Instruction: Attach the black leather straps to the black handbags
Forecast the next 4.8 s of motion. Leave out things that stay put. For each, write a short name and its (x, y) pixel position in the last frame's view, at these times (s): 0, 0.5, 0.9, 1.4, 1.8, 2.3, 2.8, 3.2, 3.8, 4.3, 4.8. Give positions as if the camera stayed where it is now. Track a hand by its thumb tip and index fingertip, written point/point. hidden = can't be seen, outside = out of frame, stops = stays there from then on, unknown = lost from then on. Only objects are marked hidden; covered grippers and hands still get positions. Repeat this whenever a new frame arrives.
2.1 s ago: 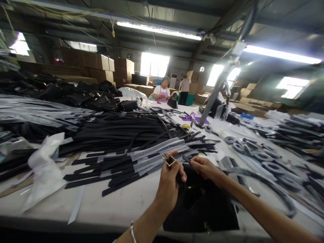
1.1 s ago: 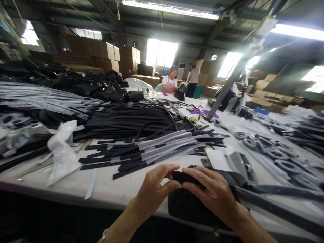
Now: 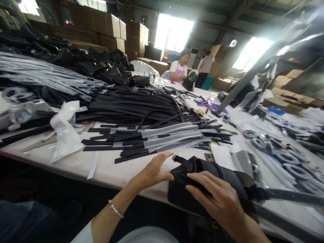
black handbag with gold buckle: (202, 187) (194, 193) (195, 201) (202, 209) (202, 212) (213, 219) (218, 217) (222, 213) (218, 209) (220, 212) (220, 214)
black leather strap in clear sleeve: (289, 196) (284, 200) (297, 209) outside outside outside (276, 164) (297, 170) (259, 175) (257, 178) (269, 185)
left hand: (173, 177)/(173, 152) (171, 175)/(171, 165) (183, 178)/(175, 160) (197, 172)/(190, 160) (204, 169)/(202, 160) (230, 176)/(227, 164) (245, 198)/(240, 188) (249, 198)/(244, 192) (232, 185)/(235, 173) (229, 186)/(233, 166) (233, 180)/(233, 163)
right hand: (190, 187)/(188, 178) (188, 177)/(185, 170) (188, 168)/(185, 161) (209, 166)/(201, 148) (213, 169)/(214, 138) (265, 119)/(233, 115) unknown

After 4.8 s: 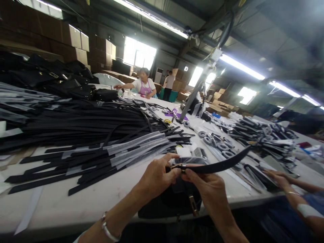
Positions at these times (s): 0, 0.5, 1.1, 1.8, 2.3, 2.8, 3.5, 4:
black handbag with gold buckle: (172, 200) (173, 201) (174, 201) (170, 198) (168, 192) (171, 200) (172, 194) (171, 194)
black leather strap in clear sleeve: (205, 168) (195, 167) (199, 169) (172, 180) (158, 158) (191, 158) (185, 163) (177, 166)
left hand: (179, 170)/(180, 158) (175, 168)/(176, 154) (176, 169)/(177, 152) (179, 163)/(177, 151) (174, 164)/(173, 155) (176, 157)/(170, 153) (172, 166)/(169, 155) (169, 167)/(166, 160)
right hand: (186, 170)/(185, 166) (189, 169)/(187, 166) (184, 170)/(183, 167) (182, 153)/(175, 143) (178, 146)/(176, 145) (112, 177)/(111, 154) (181, 148)/(187, 153) (172, 151)/(174, 155)

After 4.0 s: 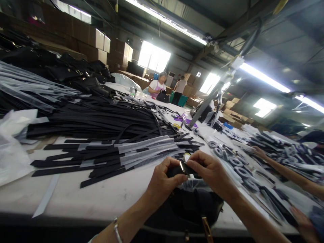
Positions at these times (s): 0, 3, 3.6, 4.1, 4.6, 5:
black handbag with gold buckle: (187, 209) (180, 196) (186, 206) (182, 208) (186, 209) (186, 210)
black leather strap in clear sleeve: (195, 179) (179, 183) (186, 182) (170, 183) (176, 185) (176, 184)
left hand: (186, 178)/(182, 170) (180, 185)/(181, 178) (179, 188)/(177, 175) (180, 187)/(176, 182) (181, 188)/(181, 183) (181, 189)/(180, 182)

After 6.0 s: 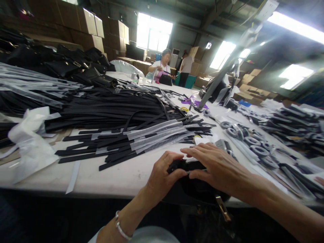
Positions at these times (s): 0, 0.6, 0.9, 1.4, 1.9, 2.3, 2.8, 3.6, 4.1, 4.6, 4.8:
black handbag with gold buckle: (196, 189) (189, 192) (188, 192) (199, 187) (195, 189) (195, 188) (189, 187) (187, 190) (187, 186) (190, 187) (192, 184)
black leather strap in clear sleeve: (187, 166) (182, 171) (172, 170) (198, 165) (175, 150) (187, 153) (209, 165) (237, 167) (241, 171) (236, 165) (238, 162)
left hand: (185, 172)/(184, 161) (178, 172)/(176, 175) (164, 177)/(158, 179) (146, 177)/(141, 183) (169, 175)/(171, 175) (169, 179)/(167, 179) (160, 171)/(156, 181) (151, 159)/(148, 168) (155, 171)/(153, 175) (165, 175)/(168, 176) (165, 174)/(167, 176)
right hand: (191, 170)/(181, 157) (181, 176)/(186, 174) (182, 180)/(186, 175) (205, 165)/(189, 153) (180, 165)/(177, 156) (184, 167)/(188, 165) (208, 152)/(219, 166) (172, 165)/(168, 161) (181, 166)/(180, 164) (186, 164)/(182, 168) (193, 157)/(189, 159)

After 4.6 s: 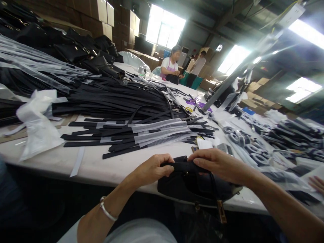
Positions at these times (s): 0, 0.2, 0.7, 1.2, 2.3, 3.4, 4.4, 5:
black handbag with gold buckle: (196, 185) (199, 182) (204, 183) (214, 185) (219, 188) (207, 190) (211, 189) (211, 187)
black leather strap in clear sleeve: (248, 169) (250, 167) (251, 168) (268, 161) (228, 164) (227, 166) (229, 158) (230, 158)
left hand: (171, 170)/(174, 172) (171, 170)/(173, 172) (179, 157)/(179, 158) (223, 162)/(220, 159) (226, 172)/(222, 160) (207, 156)/(207, 168) (218, 153)/(210, 160) (211, 152)/(212, 154)
right hand: (194, 162)/(189, 166) (203, 156)/(197, 158) (263, 173)/(253, 167) (282, 154)/(278, 161) (232, 164)/(230, 169) (214, 173)/(210, 156) (213, 161)/(213, 155) (219, 161)/(214, 156)

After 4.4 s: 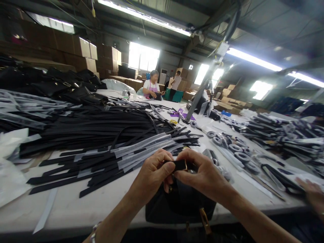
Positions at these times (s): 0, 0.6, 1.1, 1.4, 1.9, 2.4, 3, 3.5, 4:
black leather strap in clear sleeve: (188, 165) (190, 165) (192, 167) (190, 165) (189, 163) (192, 161) (190, 162) (178, 166) (177, 168)
left hand: (177, 163)/(174, 172) (175, 163)/(176, 166) (178, 168)/(181, 170) (178, 164)/(178, 169) (172, 163)/(175, 166) (178, 163)/(179, 163) (179, 159)/(177, 163) (177, 162)/(175, 166) (174, 163)/(172, 160)
right hand: (178, 172)/(178, 166) (184, 171)/(180, 167) (184, 174)/(181, 171) (183, 173)/(180, 165) (182, 170)/(179, 163) (184, 165)/(181, 159) (184, 170)/(181, 163) (181, 170)/(179, 165) (179, 171)/(179, 166)

